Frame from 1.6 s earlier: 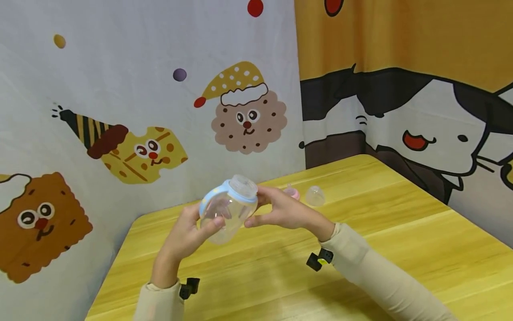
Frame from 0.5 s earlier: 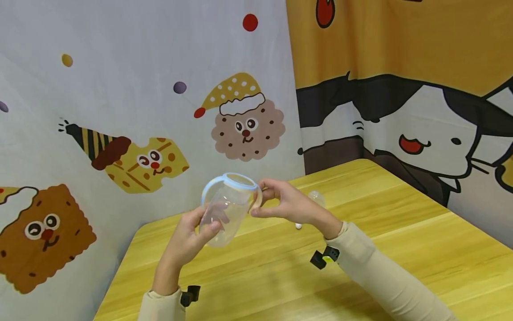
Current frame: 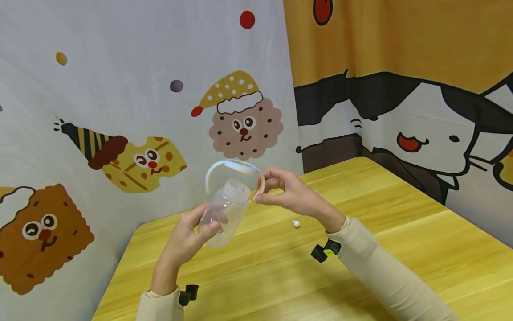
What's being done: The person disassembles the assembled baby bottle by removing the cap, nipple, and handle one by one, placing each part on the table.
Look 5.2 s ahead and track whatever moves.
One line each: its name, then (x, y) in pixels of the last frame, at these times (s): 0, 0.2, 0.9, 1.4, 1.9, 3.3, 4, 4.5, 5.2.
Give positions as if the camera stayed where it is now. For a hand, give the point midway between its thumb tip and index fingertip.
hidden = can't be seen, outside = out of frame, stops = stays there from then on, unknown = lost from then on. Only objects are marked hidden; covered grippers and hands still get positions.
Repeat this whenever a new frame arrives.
clear plastic baby bottle body: (224, 215) (224, 215) (224, 215) (223, 214) (222, 214) (218, 211) (212, 212) stops
pale blue bottle handle ring: (239, 169) (240, 167) (246, 163) (248, 165) (249, 171) (253, 185) (255, 198) (255, 202) (259, 205)
left hand: (222, 217) (222, 218) (222, 219) (220, 219) (218, 220) (217, 215) (211, 215) stops
right hand: (257, 194) (259, 191) (264, 186) (267, 183) (266, 184) (270, 193) (273, 203) (274, 208) (276, 208)

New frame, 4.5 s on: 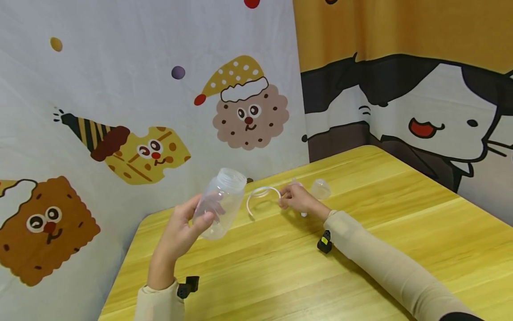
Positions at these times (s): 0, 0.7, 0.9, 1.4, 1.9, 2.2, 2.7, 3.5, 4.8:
clear plastic baby bottle body: (220, 204) (221, 203) (222, 203) (222, 204) (222, 203) (221, 203) (214, 194) (211, 189) (220, 202)
left hand: (219, 207) (219, 206) (220, 207) (219, 211) (220, 211) (218, 210) (212, 201) (215, 195) (224, 208)
right hand: (281, 200) (283, 199) (283, 197) (283, 200) (284, 200) (284, 199) (286, 195) (285, 194) (288, 180)

